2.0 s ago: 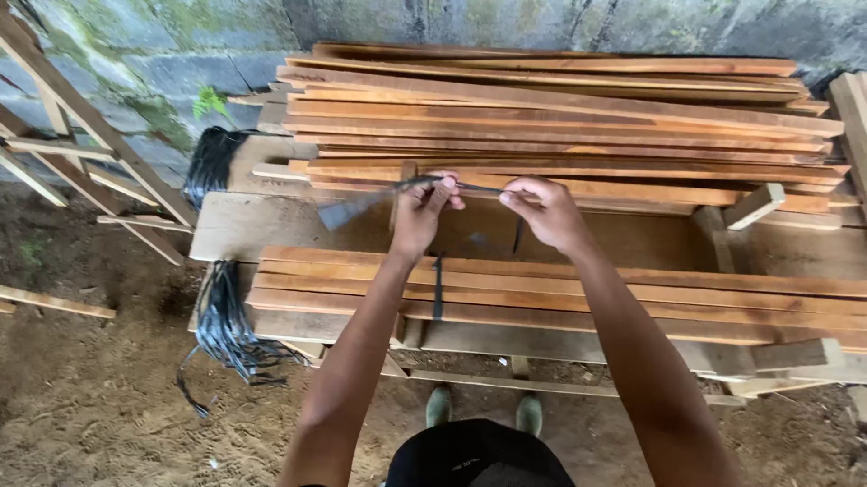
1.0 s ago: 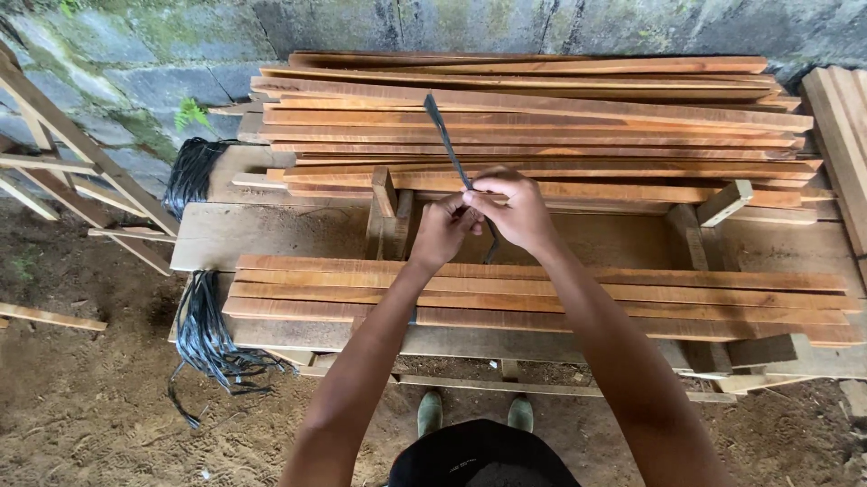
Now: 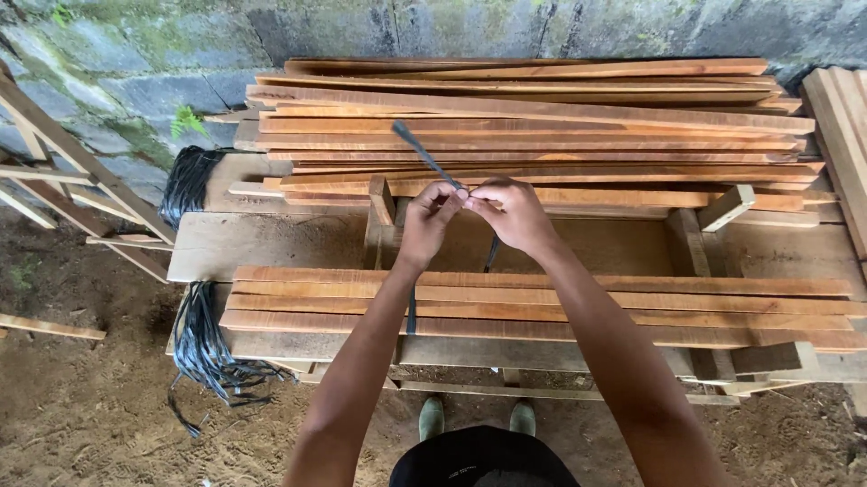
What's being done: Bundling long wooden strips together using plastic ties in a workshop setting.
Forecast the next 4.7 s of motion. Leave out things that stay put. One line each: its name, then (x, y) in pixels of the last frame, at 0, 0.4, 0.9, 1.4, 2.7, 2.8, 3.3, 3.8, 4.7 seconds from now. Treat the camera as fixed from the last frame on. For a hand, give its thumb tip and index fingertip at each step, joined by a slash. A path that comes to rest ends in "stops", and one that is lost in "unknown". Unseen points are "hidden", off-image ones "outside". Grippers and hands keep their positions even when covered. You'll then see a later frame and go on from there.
black plastic tie: (469, 196) (470, 191) (477, 190) (482, 195) (461, 193) (462, 193) (459, 196) (454, 221) (572, 268)
left hand: (466, 193)/(464, 199) (453, 180)/(455, 187) (438, 172)/(439, 182) (480, 188)/(482, 192) (361, 172)/(370, 181) (361, 172)/(370, 182) (359, 179)/(366, 187) (414, 200)/(415, 209) (480, 266)/(468, 260)
right hand: (470, 204)/(468, 207) (478, 201)/(471, 201) (493, 203)/(484, 199) (491, 204)/(483, 204) (577, 215)/(572, 213) (579, 215)/(573, 212) (585, 214)/(580, 213) (573, 226)/(567, 203) (588, 244)/(589, 238)

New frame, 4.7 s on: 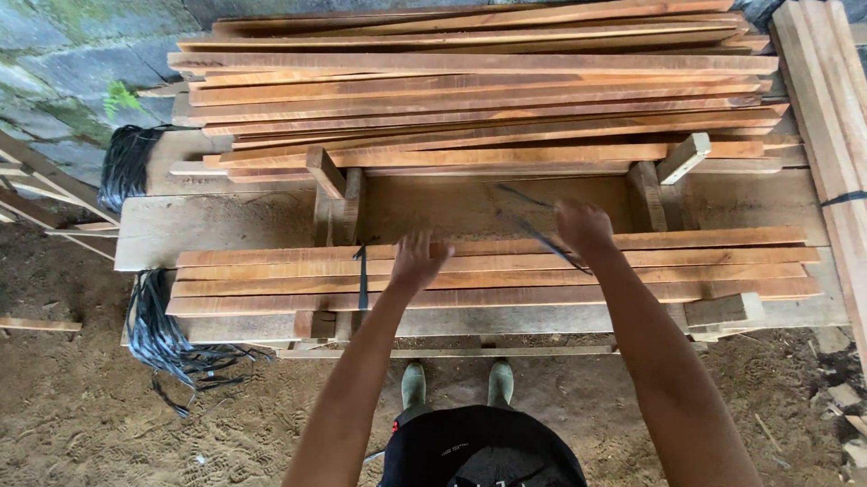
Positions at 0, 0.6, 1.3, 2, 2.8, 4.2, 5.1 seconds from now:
black plastic tie: (542, 239) (567, 275) (577, 280) (621, 296) (671, 292) hidden (666, 284)
left hand: (445, 246)/(432, 239) (451, 256)/(438, 251) (456, 255)/(442, 251) (591, 261)/(585, 258) (642, 297)/(649, 289) (600, 289)/(601, 279) (667, 336)/(663, 334)
right hand: (557, 214)/(559, 207) (577, 229)/(581, 233) (587, 223)/(582, 222) (620, 222)/(621, 218) (633, 218)/(625, 215) (612, 198)/(617, 204) (633, 227)/(626, 224)

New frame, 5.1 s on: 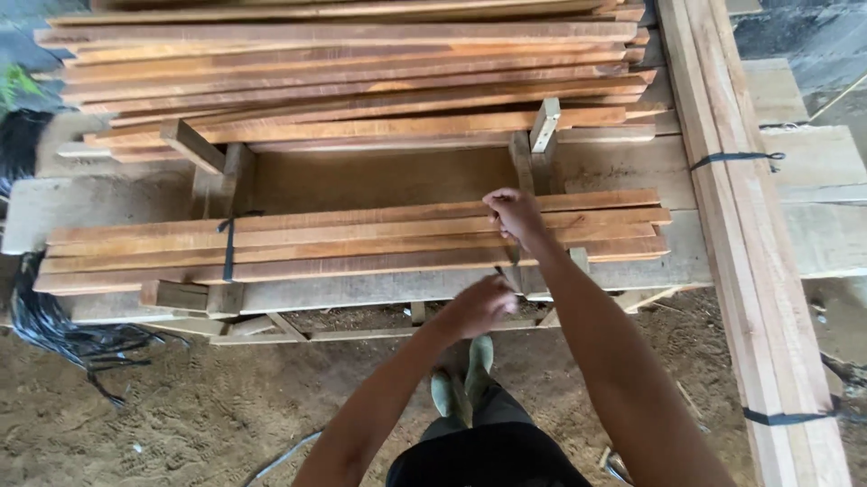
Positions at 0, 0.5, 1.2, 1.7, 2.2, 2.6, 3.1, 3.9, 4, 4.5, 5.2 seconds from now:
black plastic tie: (516, 257) (496, 255) (496, 256) (493, 255) (498, 257) stops
left hand: (510, 307)/(510, 306) (491, 222)/(496, 227) (478, 208)/(487, 204) (491, 216)/(489, 212) (499, 217)/(495, 210) (503, 226)/(499, 214) (502, 205)/(481, 230) (491, 203)/(490, 192) (491, 202)/(490, 185) (485, 202)/(480, 210) (497, 209)/(490, 216)
right hand: (490, 203)/(486, 201) (514, 195)/(486, 179) (510, 198)/(506, 197) (506, 197)/(504, 196) (503, 206)/(501, 211) (504, 197)/(503, 207) (505, 209)/(508, 219) (505, 212)/(502, 205) (507, 212)/(503, 205) (511, 199)/(511, 199) (505, 207)/(502, 202)

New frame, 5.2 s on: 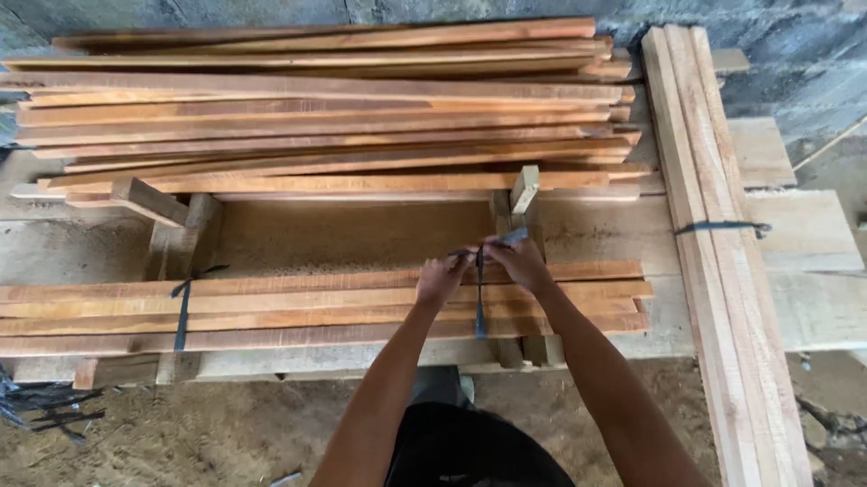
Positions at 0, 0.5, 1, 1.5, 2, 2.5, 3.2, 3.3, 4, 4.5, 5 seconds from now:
left hand: (475, 251)/(469, 255) (473, 252)/(466, 254) (479, 252)/(471, 255) (478, 258)/(469, 258) (475, 255)/(466, 255) (469, 255)/(470, 254) (472, 253)/(475, 254) (470, 247)/(477, 246) (480, 281)/(488, 289) (462, 244)/(475, 255) (464, 263)/(472, 276)
right hand: (483, 249)/(481, 242) (486, 241)/(484, 239) (487, 251)/(486, 240) (486, 252)/(485, 239) (488, 249)/(485, 242) (490, 245)/(485, 246) (489, 245)/(490, 245) (486, 235)/(497, 233) (484, 213)/(484, 220) (478, 213)/(477, 221) (458, 212)/(464, 232)

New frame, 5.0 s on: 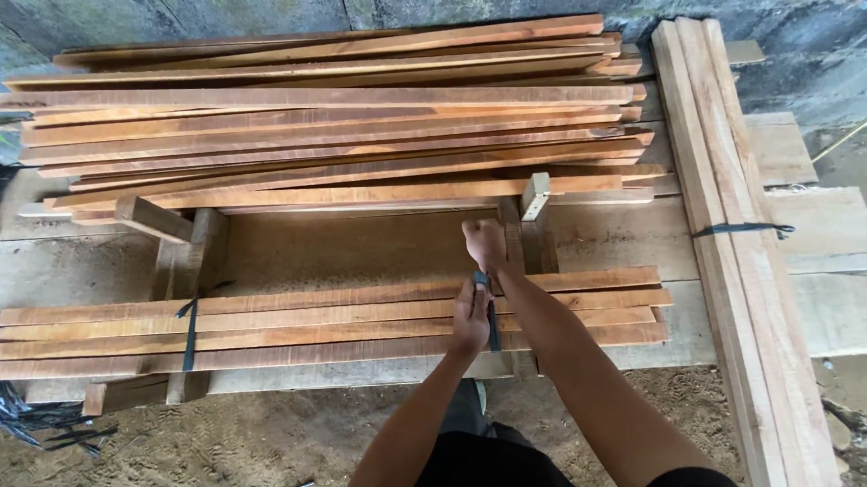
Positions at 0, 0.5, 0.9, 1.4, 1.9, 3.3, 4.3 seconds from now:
black plastic tie: (492, 318) (493, 314) (488, 308) (493, 320) (497, 340) stops
left hand: (479, 282)/(487, 296) (482, 273)/(489, 284) (468, 263)/(476, 276) (486, 274)/(494, 289) (486, 298)/(494, 281) (470, 294)/(487, 286) (483, 286)/(498, 295)
right hand: (469, 224)/(475, 245) (453, 231)/(465, 239) (464, 228)/(467, 241) (487, 225)/(489, 241) (461, 257)/(475, 259) (458, 247)/(468, 260) (462, 259)/(475, 266)

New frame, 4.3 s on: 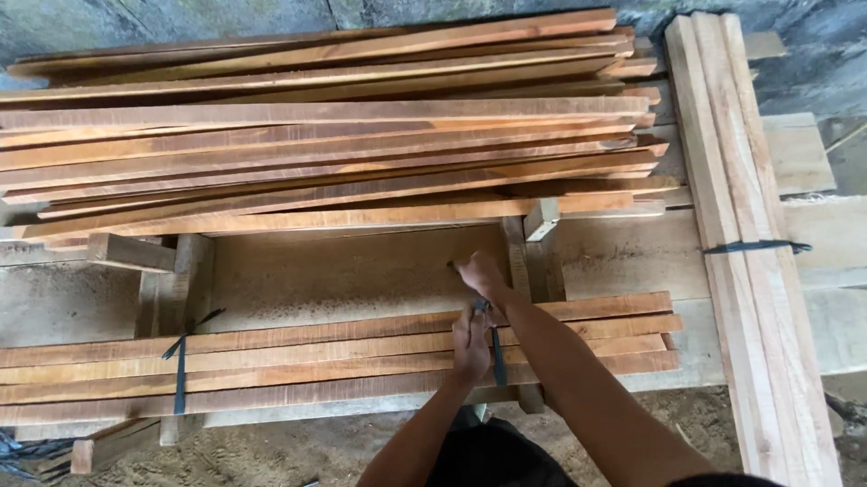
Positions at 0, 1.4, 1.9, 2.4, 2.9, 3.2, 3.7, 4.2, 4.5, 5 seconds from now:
left hand: (478, 307)/(494, 316) (479, 311)/(493, 322) (461, 305)/(478, 311) (475, 311)/(482, 334) (470, 318)/(486, 331) (471, 313)/(484, 332) (477, 314)/(487, 335) (473, 310)/(488, 325) (469, 305)/(481, 322) (462, 281)/(462, 294)
right hand: (457, 268)/(469, 274) (451, 272)/(463, 276) (455, 252)/(463, 268) (454, 262)/(462, 277) (448, 269)/(457, 277) (458, 256)/(465, 269) (458, 260)/(466, 274) (452, 260)/(462, 272) (461, 244)/(468, 260) (485, 289)/(490, 295)

